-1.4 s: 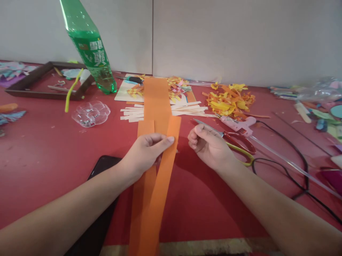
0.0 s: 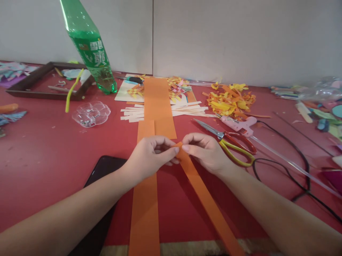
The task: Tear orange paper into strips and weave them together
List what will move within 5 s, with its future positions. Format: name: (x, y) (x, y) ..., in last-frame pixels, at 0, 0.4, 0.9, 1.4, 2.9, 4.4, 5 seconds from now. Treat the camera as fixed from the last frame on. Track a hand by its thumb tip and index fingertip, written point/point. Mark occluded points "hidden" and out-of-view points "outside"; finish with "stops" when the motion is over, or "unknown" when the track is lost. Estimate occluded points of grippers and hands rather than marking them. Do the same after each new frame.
narrow folded orange paper strip: (202, 192) (203, 194) (208, 195) (206, 192) (195, 177) (174, 146) (143, 120)
left hand: (181, 148)/(176, 152) (182, 152)/(178, 155) (182, 155)/(179, 160) (178, 142)/(173, 150) (174, 131)/(165, 135) (185, 151)/(175, 158) (154, 119)/(154, 121)
right hand: (182, 146)/(184, 148) (182, 146)/(184, 149) (183, 151)/(185, 154) (185, 153)/(187, 154) (184, 152)/(187, 153) stops

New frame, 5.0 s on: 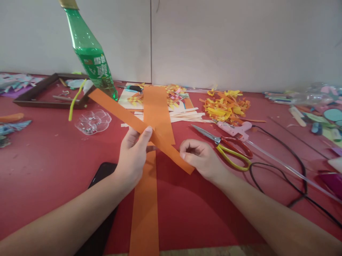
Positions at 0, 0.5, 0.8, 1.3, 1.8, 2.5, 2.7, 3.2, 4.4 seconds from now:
narrow folded orange paper strip: (142, 128) (138, 127) (148, 131) (136, 127) (181, 183) (198, 198) (196, 197) (202, 198) (188, 172)
left hand: (152, 127)/(153, 129) (151, 125)/(149, 127) (156, 128)/(160, 132) (142, 122)/(145, 124) (195, 174)/(193, 178) (184, 160)/(173, 158) (185, 162)/(172, 159) (181, 158)/(177, 161) (151, 125)/(144, 129)
right hand: (181, 156)/(184, 157) (184, 155)/(186, 157) (183, 155)/(186, 156) (189, 149)/(194, 151) (186, 142)/(184, 150) (183, 152)/(183, 152) (181, 155)/(183, 157) stops

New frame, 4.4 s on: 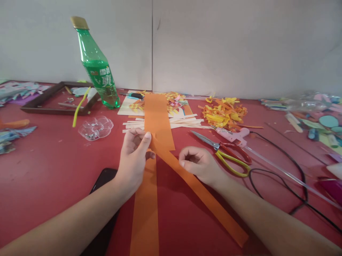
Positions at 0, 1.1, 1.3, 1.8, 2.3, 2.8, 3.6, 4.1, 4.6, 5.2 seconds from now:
narrow folded orange paper strip: (188, 178) (167, 153) (172, 154) (142, 136) (179, 182) (195, 192) (198, 190) (197, 199) (198, 202) (193, 206)
left hand: (152, 132)/(145, 135) (157, 133)/(156, 137) (181, 155)/(178, 157) (163, 137)/(164, 144) (186, 169)/(179, 171) (177, 151)/(169, 149) (177, 156)/(168, 143) (181, 161)/(175, 157) (180, 158)/(176, 164) (179, 160)/(176, 166)
right hand: (180, 163)/(182, 163) (182, 163)/(184, 164) (182, 163)/(184, 164) (183, 160)/(185, 161) (190, 145)/(187, 155) (182, 174)/(186, 178) (182, 158)/(177, 148) (182, 156)/(182, 154) (179, 155)/(181, 159) (178, 160)/(181, 162)

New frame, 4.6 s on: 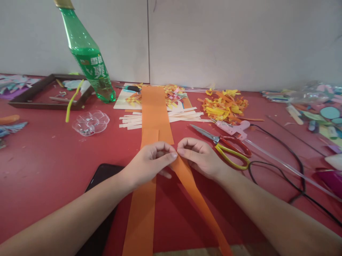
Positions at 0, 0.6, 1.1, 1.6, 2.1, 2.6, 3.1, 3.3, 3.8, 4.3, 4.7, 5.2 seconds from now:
narrow folded orange paper strip: (197, 196) (191, 199) (192, 199) (191, 200) (190, 200) (192, 198) (189, 197) (189, 197) (189, 194) (184, 190) stops
left hand: (178, 152)/(175, 158) (177, 153)/(175, 160) (176, 150)/(173, 158) (176, 149)/(173, 158) (176, 149)/(173, 156) (173, 146)/(171, 154) (177, 150)/(174, 158) (175, 149)/(173, 157) (176, 147)/(172, 155) (175, 148)/(167, 159) (174, 147)/(166, 158) (173, 145)/(165, 156)
right hand: (178, 149)/(180, 152) (176, 154)/(180, 156) (178, 152)/(181, 155) (179, 151)/(182, 156) (178, 152)/(181, 157) (181, 149)/(184, 155) (179, 151)/(179, 154) (179, 151)/(178, 152) (180, 149)/(175, 147) (180, 148)/(178, 149) (180, 147)/(180, 150) (181, 147)/(181, 150)

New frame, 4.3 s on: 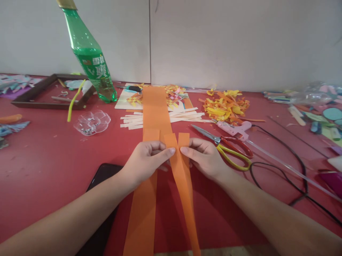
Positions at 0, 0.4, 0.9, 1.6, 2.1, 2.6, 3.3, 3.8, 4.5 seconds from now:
narrow folded orange paper strip: (185, 191) (186, 189) (186, 188) (183, 184) (185, 183) (182, 178) (183, 176) stops
left hand: (176, 148)/(168, 159) (176, 147)/(167, 158) (174, 145)/(166, 156) (176, 147)/(168, 157) (174, 144)/(167, 156) (177, 147)/(168, 160) (173, 144)/(168, 158) (177, 150)/(171, 159) (181, 154)/(176, 162)
right hand: (181, 149)/(179, 150) (182, 147)/(181, 150) (182, 147)/(183, 150) (182, 150)/(182, 155) (182, 146)/(185, 153) (181, 150)/(184, 156) (182, 147)/(187, 154) stops

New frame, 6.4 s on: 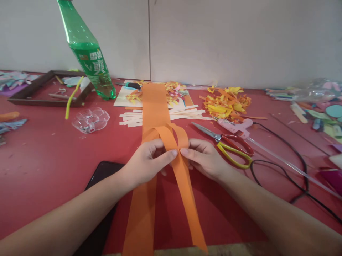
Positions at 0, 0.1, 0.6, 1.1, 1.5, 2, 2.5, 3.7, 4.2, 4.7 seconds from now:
narrow folded orange paper strip: (180, 164) (180, 164) (180, 158) (179, 156) (176, 152) (171, 145) (169, 144) (167, 142) (164, 142) (163, 140)
left hand: (180, 151)/(181, 149) (179, 150)/(180, 150) (177, 147)/(175, 160) (179, 152)/(175, 156) (187, 160)/(182, 167) (181, 153)/(179, 159) (182, 156)/(181, 163) (181, 154)/(183, 155) (185, 161)/(183, 168) (182, 156)/(182, 160)
right hand: (181, 149)/(180, 154) (180, 148)/(181, 154) (182, 144)/(184, 151) (180, 149)/(184, 156) (183, 145)/(186, 153) (182, 148)/(186, 156) stops

